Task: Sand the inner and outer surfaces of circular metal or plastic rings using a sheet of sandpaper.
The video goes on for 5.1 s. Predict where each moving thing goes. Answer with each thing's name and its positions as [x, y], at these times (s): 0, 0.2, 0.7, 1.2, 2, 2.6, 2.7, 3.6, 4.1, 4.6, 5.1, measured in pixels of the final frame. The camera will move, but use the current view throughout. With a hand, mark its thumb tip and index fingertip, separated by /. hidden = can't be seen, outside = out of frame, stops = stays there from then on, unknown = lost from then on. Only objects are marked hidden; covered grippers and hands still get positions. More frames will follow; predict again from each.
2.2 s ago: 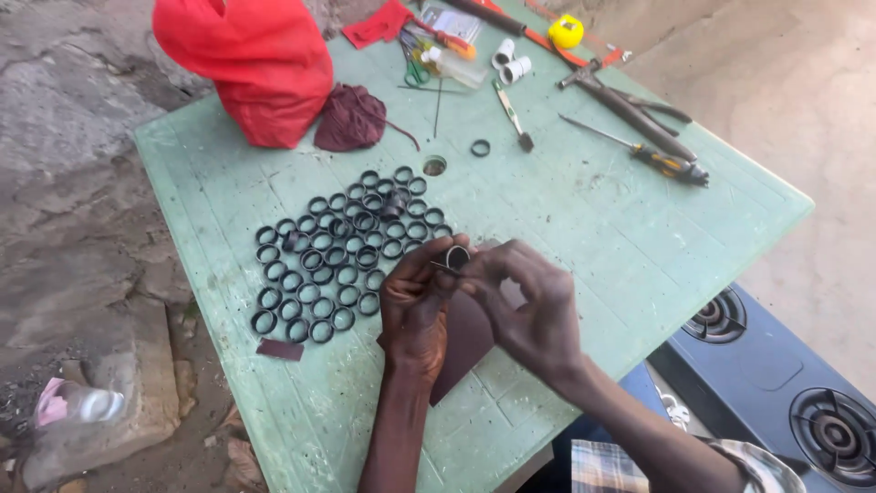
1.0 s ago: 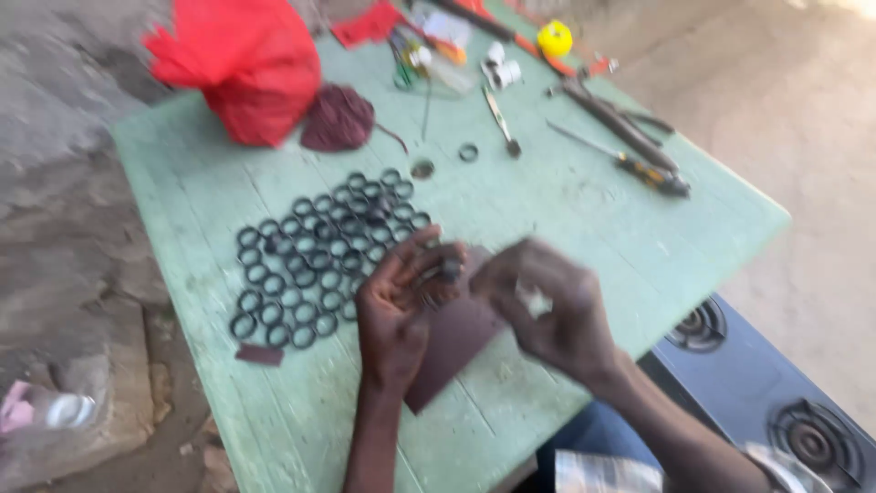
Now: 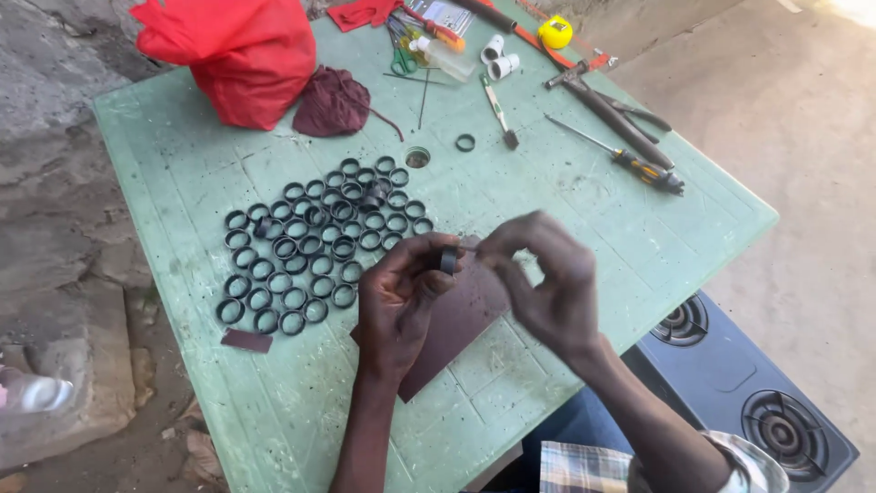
flat metal blade: [468, 249] [470, 247] [497, 229] [496, 240] [494, 256] [469, 244] [463, 248] [453, 261] [461, 266] [467, 271] [467, 276]
left hand: [451, 278]/[450, 241] [450, 273]/[448, 239] [445, 270]/[445, 235] [432, 257]/[450, 241] [439, 262]/[452, 246] [444, 273]/[443, 240] [444, 276]/[441, 242] [439, 278]/[435, 243] [463, 280]/[457, 249] stops
right hand: [482, 273]/[485, 271] [473, 267]/[476, 267] [509, 243]/[514, 236] [485, 289]/[480, 289] [508, 272]/[513, 263] [480, 261]/[485, 247] [475, 265]/[477, 253] [493, 280]/[468, 270] [481, 286]/[473, 283] [483, 282]/[486, 279] [482, 289]/[482, 289]

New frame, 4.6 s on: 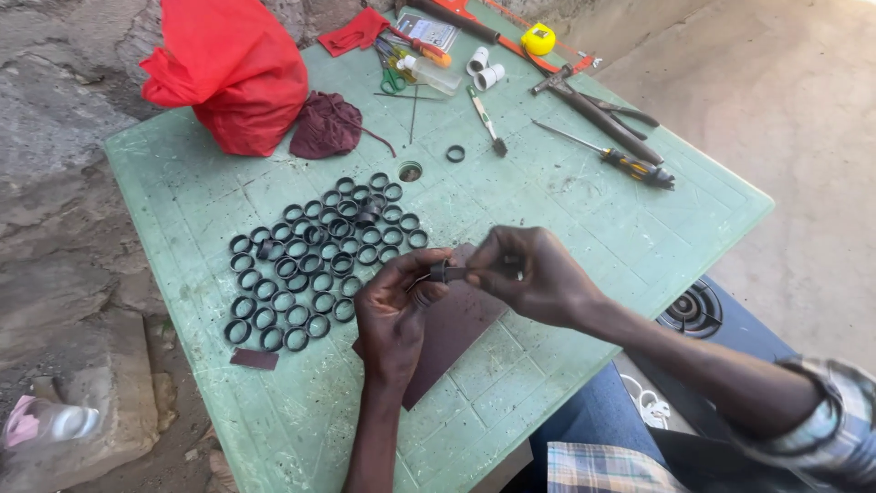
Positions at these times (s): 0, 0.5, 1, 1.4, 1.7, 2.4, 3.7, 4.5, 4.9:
flat metal blade: [457, 273] [457, 278] [466, 258] [477, 219] [461, 234] [481, 203] [476, 208] [468, 251] [500, 241]
left hand: [448, 286]/[439, 254] [448, 285]/[438, 254] [451, 276]/[423, 252] [442, 273]/[424, 246] [445, 268]/[435, 242] [449, 273]/[439, 245] stops
right hand: [473, 282]/[476, 280] [473, 290]/[473, 290] [475, 270]/[484, 266] [485, 252]/[496, 254] [472, 253]/[484, 261] [486, 229]/[499, 233] [489, 234]/[499, 238] [479, 258]/[486, 255] [461, 279]/[466, 275]

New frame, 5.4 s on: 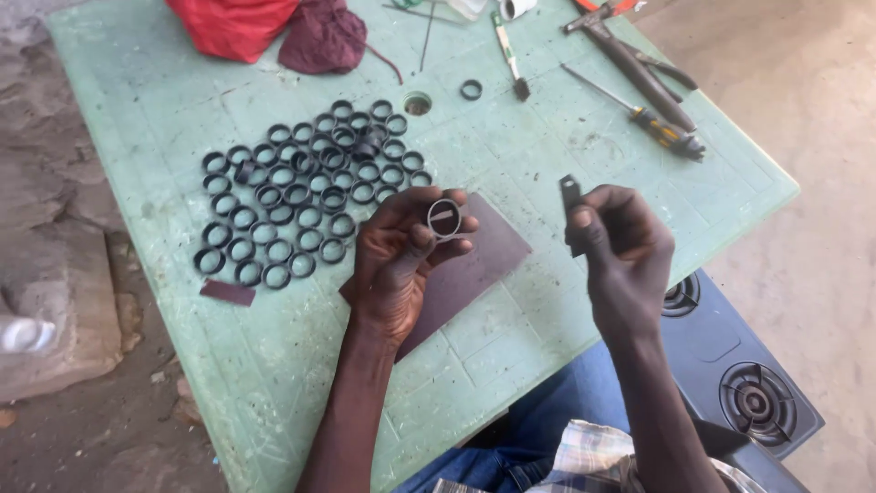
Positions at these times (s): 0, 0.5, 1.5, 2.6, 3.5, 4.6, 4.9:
black plastic ring: [443, 218] [457, 230] [463, 250] [437, 211] [449, 78] stops
flat metal blade: [572, 199] [536, 221] hidden [574, 190] [587, 209] [547, 223] [546, 222]
left hand: [429, 231]/[437, 193] [478, 261]/[462, 209] [465, 258]/[468, 230] [445, 227]/[438, 193] [437, 34]/[418, 61] [416, 218]/[418, 205] [471, 259]/[468, 252]
right hand: [565, 213]/[571, 211] [543, 237]/[553, 224] [491, 270]/[496, 268] [583, 217]/[591, 226] [594, 226]/[595, 231] [568, 227]/[572, 229] [574, 228]/[578, 220]

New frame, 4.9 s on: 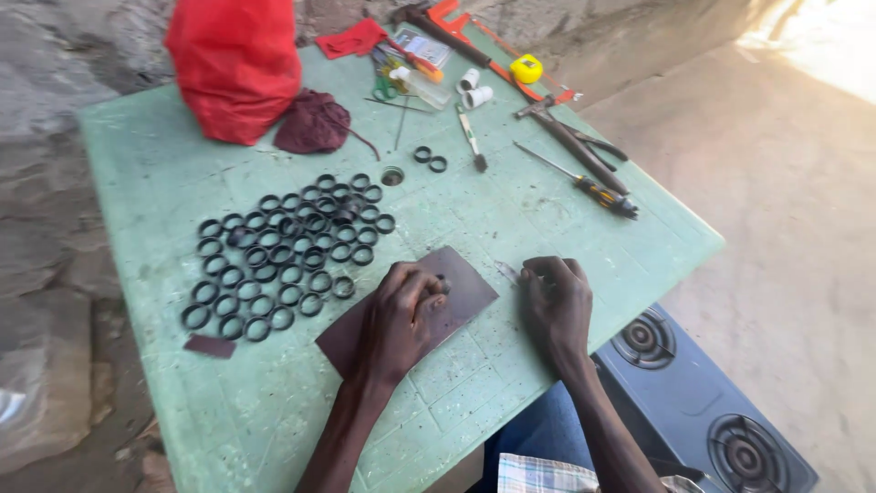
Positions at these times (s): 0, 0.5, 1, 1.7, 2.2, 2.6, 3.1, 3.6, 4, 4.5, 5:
black plastic ring: [442, 285] [422, 301] [430, 297] [432, 303] [441, 315] [447, 326] [453, 333] [446, 321] [443, 320] [441, 317] [442, 312]
flat metal blade: [508, 271] [522, 282] stops
green and white toothbrush: [471, 137] [471, 137] [471, 137] [467, 125] [488, 71] [476, 78] stops
white pipe fitting: [468, 81] [468, 81] [468, 81] [468, 81] [468, 81] [468, 81] [464, 37] [458, 60] stops
white pipe fitting: [478, 97] [478, 97] [478, 97] [478, 97] [478, 97] [478, 97] [478, 97] [478, 97] [478, 97] [479, 98] [496, 69]
left hand: [441, 302]/[437, 294] [402, 316]/[410, 308] [423, 311]/[419, 303] [430, 316]/[420, 310] [437, 331]/[429, 321] [446, 340]/[434, 334] [442, 336]/[433, 342] [443, 322]/[430, 331] [440, 336]/[432, 327] [438, 328]/[431, 325] [438, 323]/[433, 316]
right hand: [530, 275]/[533, 268] [540, 224]/[544, 216] [621, 191]/[632, 171] [479, 152]/[492, 151] [517, 86]/[528, 87] [466, 64]/[478, 68] [472, 36]/[478, 24] [467, 61]/[465, 50] [465, 50]/[462, 28] [491, 109]/[475, 96] [506, 76]/[496, 62]

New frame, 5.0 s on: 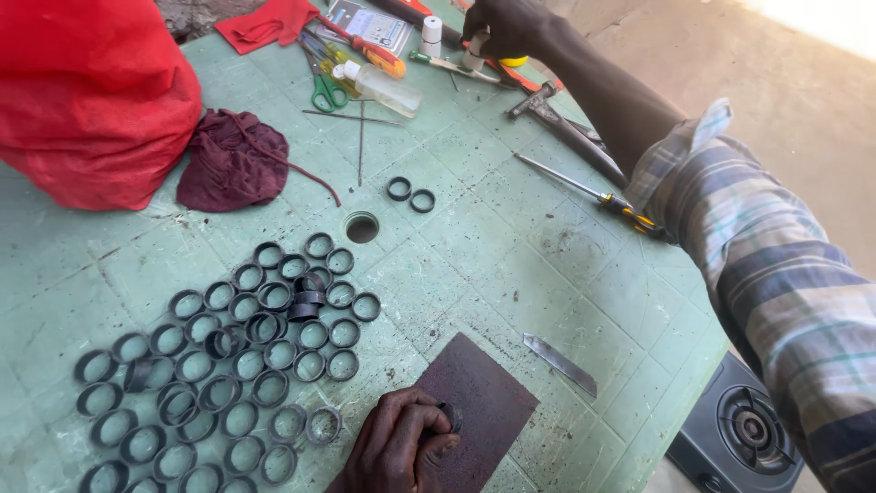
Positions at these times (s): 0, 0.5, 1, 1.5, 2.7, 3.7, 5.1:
black plastic ring: [449, 418] [450, 416] [443, 411] [433, 416] [431, 425] [447, 425] [434, 411]
yellow and black screwdriver: [609, 201] [609, 201] [580, 188] [555, 190] stops
small hammer: [586, 149] [586, 149] [586, 149] [579, 160] [561, 176] stops
dark pliers: [590, 134] [590, 134] [590, 134] [590, 134] [573, 138] stops
maroon drawstring pouch: [233, 163] [233, 163] [233, 163] [233, 163] [233, 163] [234, 153] [389, 60]
left hand: [446, 434]/[439, 426] [449, 429]/[438, 424] [444, 432]/[429, 424] [430, 434]/[419, 424] [426, 444]/[415, 443] [434, 439]/[439, 435] [437, 428]/[427, 425]
right hand: [482, 54]/[467, 35] [562, 89]/[558, 75] [592, 201]/[596, 191] [596, 173]/[595, 150] [591, 143]/[578, 125] [259, 154]/[227, 102] [406, 46]/[397, 18]

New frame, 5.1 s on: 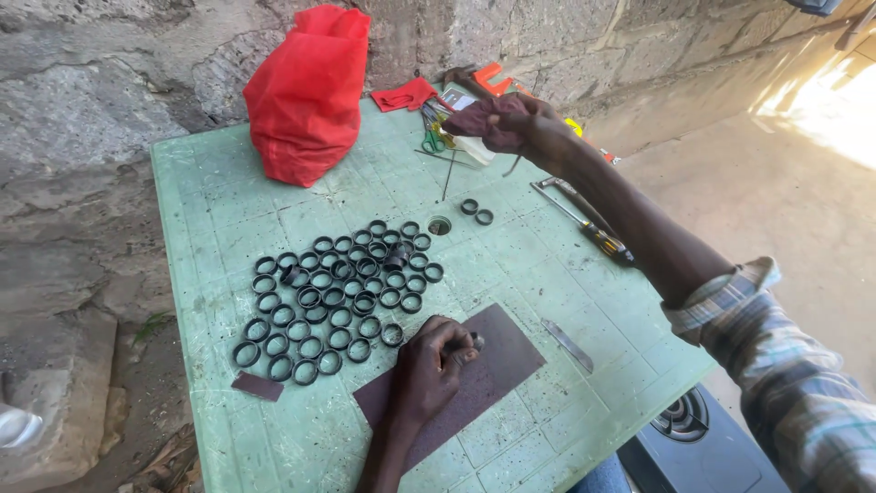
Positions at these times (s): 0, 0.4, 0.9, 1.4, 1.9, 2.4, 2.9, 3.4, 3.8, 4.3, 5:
black plastic ring: [474, 341] [472, 343] [480, 334] [480, 332] [472, 327] [481, 339] [491, 331] [502, 340] [493, 341] [489, 327] [510, 328]
maroon drawstring pouch: [486, 122] [487, 143] [422, 153] [364, 102] [364, 102] hidden hidden hidden hidden hidden hidden
left hand: [474, 353]/[467, 351] [473, 355]/[464, 355] [468, 347]/[469, 340] [472, 348]/[475, 340] [465, 342]/[460, 336] [463, 348]/[452, 318] [469, 393]/[449, 348] [464, 369]/[441, 325] [461, 365]/[442, 319] [471, 361]/[450, 318] [476, 369]/[459, 325]
right hand: [495, 118]/[492, 104] [500, 128]/[493, 139] [429, 126]/[425, 130] [402, 75]/[405, 64] [455, 201]/[448, 203] [488, 359]/[469, 323] [504, 345]/[480, 321] [494, 352]/[492, 332] [485, 350]/[488, 343] [482, 318]/[503, 314] [515, 337]/[507, 315]

